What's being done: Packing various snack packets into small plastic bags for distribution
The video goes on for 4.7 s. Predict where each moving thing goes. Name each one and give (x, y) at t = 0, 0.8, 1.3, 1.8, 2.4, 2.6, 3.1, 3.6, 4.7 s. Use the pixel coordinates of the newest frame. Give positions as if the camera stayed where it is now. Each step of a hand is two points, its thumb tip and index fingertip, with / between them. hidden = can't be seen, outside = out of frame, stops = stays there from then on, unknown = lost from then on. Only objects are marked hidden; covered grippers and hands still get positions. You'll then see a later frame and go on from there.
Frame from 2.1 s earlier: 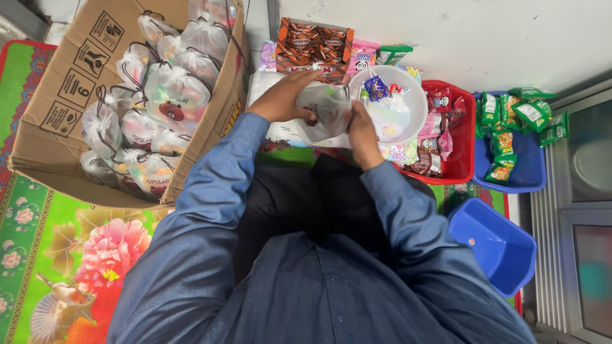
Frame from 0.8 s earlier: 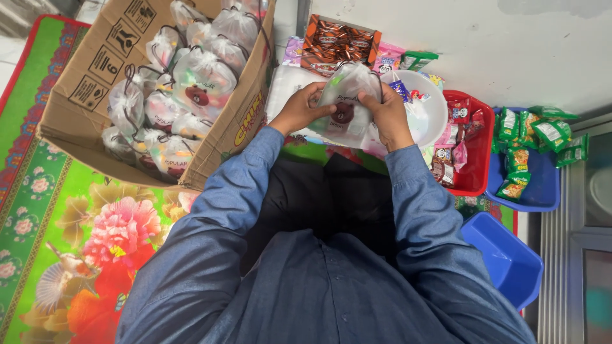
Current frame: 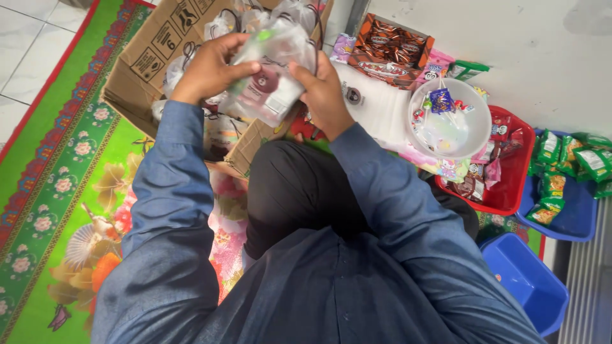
filled frosted drawstring bag with bear print: (271, 75) (244, 86) (239, 90) (234, 89) stops
open frosted drawstring bag with bear print: (368, 103) (368, 103) (368, 103) (368, 103) (368, 103) (365, 99) (393, 92) (405, 106) (397, 104)
left hand: (261, 69)/(261, 43) (238, 89)/(237, 74) (234, 97)/(222, 57) (297, 92)/(311, 67) (313, 103)/(300, 78) (311, 101)/(306, 80) (374, 129)/(382, 114) (368, 124)/(367, 125) (392, 119)/(391, 101)
right hand: (292, 65)/(296, 50) (254, 87)/(261, 72) (276, 101)/(280, 69) (342, 120)/(343, 108) (337, 127)/(340, 110) (337, 127)/(340, 111) (383, 107)/(380, 104) (372, 131)/(375, 126) (405, 109)/(390, 120)

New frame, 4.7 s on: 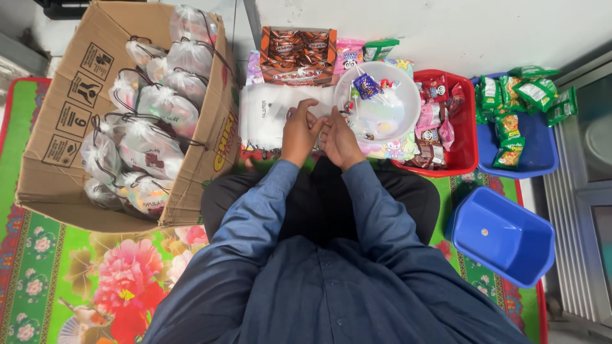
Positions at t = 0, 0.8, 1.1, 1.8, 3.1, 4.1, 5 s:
open frosted drawstring bag with bear print: (314, 110) (312, 118) (313, 117) (336, 118) (459, 133) (436, 124) (330, 117)
green snack packet: (535, 93) (535, 93) (535, 93) (535, 93) (524, 97) (511, 101) (366, 103)
left hand: (324, 121)/(316, 104) (315, 146)/(321, 89) (313, 137)/(325, 86) (330, 138)/(345, 82) (449, 155)/(489, 110) (427, 149)/(453, 84) (329, 136)/(332, 75)
right hand: (333, 106)/(323, 121) (319, 112)/(313, 107) (317, 123)/(316, 111) (379, 115)/(375, 100) (536, 107)/(544, 106) (537, 137)/(533, 123) (410, 132)/(397, 116)

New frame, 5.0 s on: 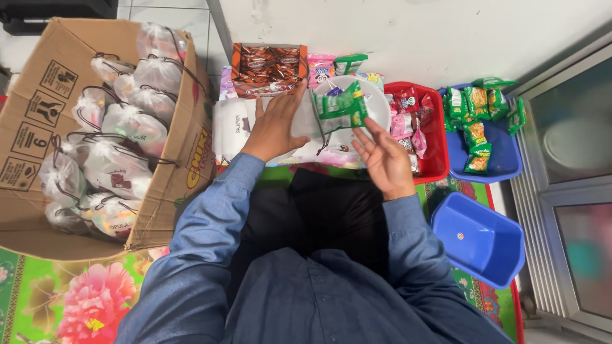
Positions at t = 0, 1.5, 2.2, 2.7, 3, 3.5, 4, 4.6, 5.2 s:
open frosted drawstring bag with bear print: (304, 122) (280, 127) (281, 126) (288, 126) (290, 125) (294, 114) (288, 114) (293, 121) (297, 125)
green snack packet: (339, 108) (269, 129) (270, 126) (276, 123) (279, 122) (281, 116) (278, 118) (282, 122) (285, 126)
left hand: (305, 141)/(304, 81) (290, 153)/(297, 124) (293, 155)/(303, 128) (288, 144)/(289, 116) (283, 137)/(287, 112) (288, 133)/(286, 99) (284, 134)/(283, 93) (297, 158)/(289, 99) (291, 160)/(293, 101)
right hand: (383, 135)/(370, 120) (297, 151)/(298, 145) (290, 137)/(295, 148) (288, 135)/(293, 136) (298, 126)/(298, 131) (294, 125)/(295, 128) (304, 130)/(304, 123) (309, 130)/(309, 110) (337, 133)/(338, 109)

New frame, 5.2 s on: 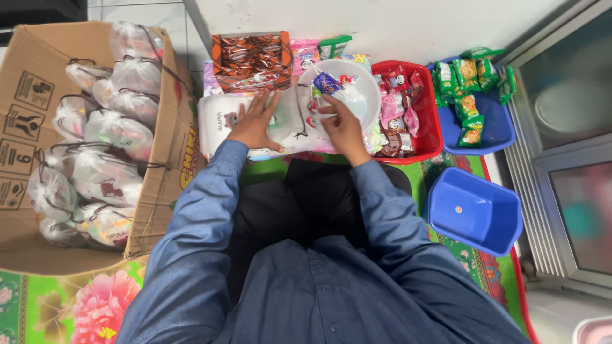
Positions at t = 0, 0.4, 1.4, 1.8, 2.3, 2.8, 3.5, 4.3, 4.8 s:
open frosted drawstring bag with bear print: (285, 117) (285, 115) (346, 104) (371, 122) (361, 120) (329, 104) (279, 119) (268, 119) (273, 127)
green snack packet: (272, 118) (275, 120) (329, 110) (340, 115) (353, 120) (310, 108) (272, 117) (256, 116) (259, 115)
brown Hello Panda packet: (394, 143) (394, 143) (392, 143) (392, 142) (392, 141) (397, 103) (301, 132) (301, 133) (280, 129)
left hand: (283, 153)/(278, 92) (284, 148)/(277, 86) (335, 130)/(341, 70) (369, 141)/(378, 86) (362, 140)/(368, 83) (318, 127)/(314, 68) (272, 134)/(278, 83) (297, 157)/(299, 121) (250, 131)/(260, 115)
right hand: (326, 121)/(325, 96) (416, 111)/(419, 97) (399, 139)/(402, 132) (385, 147)/(386, 141) (401, 132)/(399, 135) (417, 96)/(413, 88) (305, 125)/(306, 110) (300, 127)/(305, 117) (292, 134)/(290, 125)

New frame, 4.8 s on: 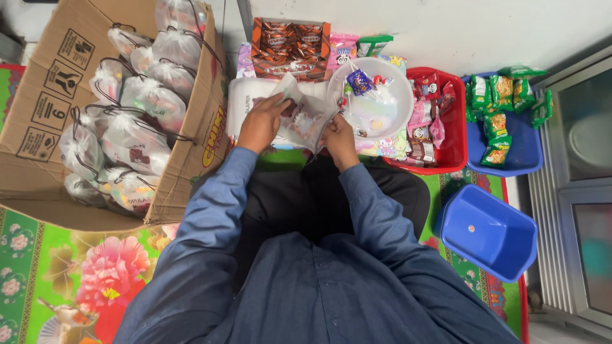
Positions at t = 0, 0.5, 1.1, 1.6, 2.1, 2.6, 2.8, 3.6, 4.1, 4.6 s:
open frosted drawstring bag with bear print: (302, 115) (294, 108) (289, 107) (290, 111) (289, 110) (299, 118) (297, 117) (305, 114) (305, 103) (300, 98)
green snack packet: (290, 101) (280, 96) (276, 95) (278, 100) (279, 99) (287, 104) (284, 102) (291, 100) hidden hidden
brown Hello Panda packet: (308, 118) (299, 119) (289, 115) (289, 116) (285, 115) (288, 125) (285, 126) (289, 120) (293, 121) (295, 120)
left hand: (279, 115)/(291, 101) (298, 136)/(297, 121) (306, 144)/(312, 130) (309, 141)/(314, 132) (313, 144)/(314, 134) (271, 131)/(285, 104) (277, 138)/(283, 105) (288, 111)/(293, 85) (297, 127)/(299, 102) (293, 121)/(291, 100)
right hand: (319, 125)/(319, 115) (307, 128)/(308, 120) (308, 126)/(305, 125) (301, 122)/(296, 119) (305, 119)/(301, 118) (303, 105)/(299, 106) (315, 119)/(312, 120) (312, 103)/(315, 107) (305, 100)/(305, 104) (318, 39)/(310, 38)

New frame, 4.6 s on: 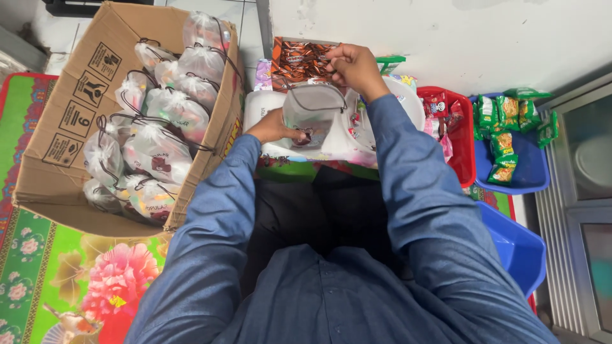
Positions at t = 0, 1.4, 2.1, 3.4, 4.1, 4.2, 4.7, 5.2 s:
brown Hello Panda packet: (306, 136) (316, 132) (319, 131) (319, 130) (320, 132) (322, 132) (320, 131) (326, 134)
orange-brown chocolate snack packet: (320, 59) (328, 89) (335, 103) (328, 102) (323, 114) (324, 116) (324, 118) (329, 119)
red-wrapped lollipop: (352, 118) (352, 118) (352, 118) (352, 118) (353, 119) (354, 117) (369, 107) (373, 91)
left hand: (304, 137)/(303, 117) (310, 126)/(311, 105) (321, 131)/(318, 106) (311, 122)/(307, 109) (305, 108)/(308, 101) (306, 108)/(309, 104) (306, 102)/(306, 110) (308, 105)/(311, 112)
right hand: (332, 61)/(324, 60) (340, 92)/(345, 87) (343, 106)/(339, 104) (356, 116)/(354, 114) (348, 125)/(348, 118) (349, 126)/(349, 118) (372, 114)/(369, 102) (358, 105)/(376, 86)

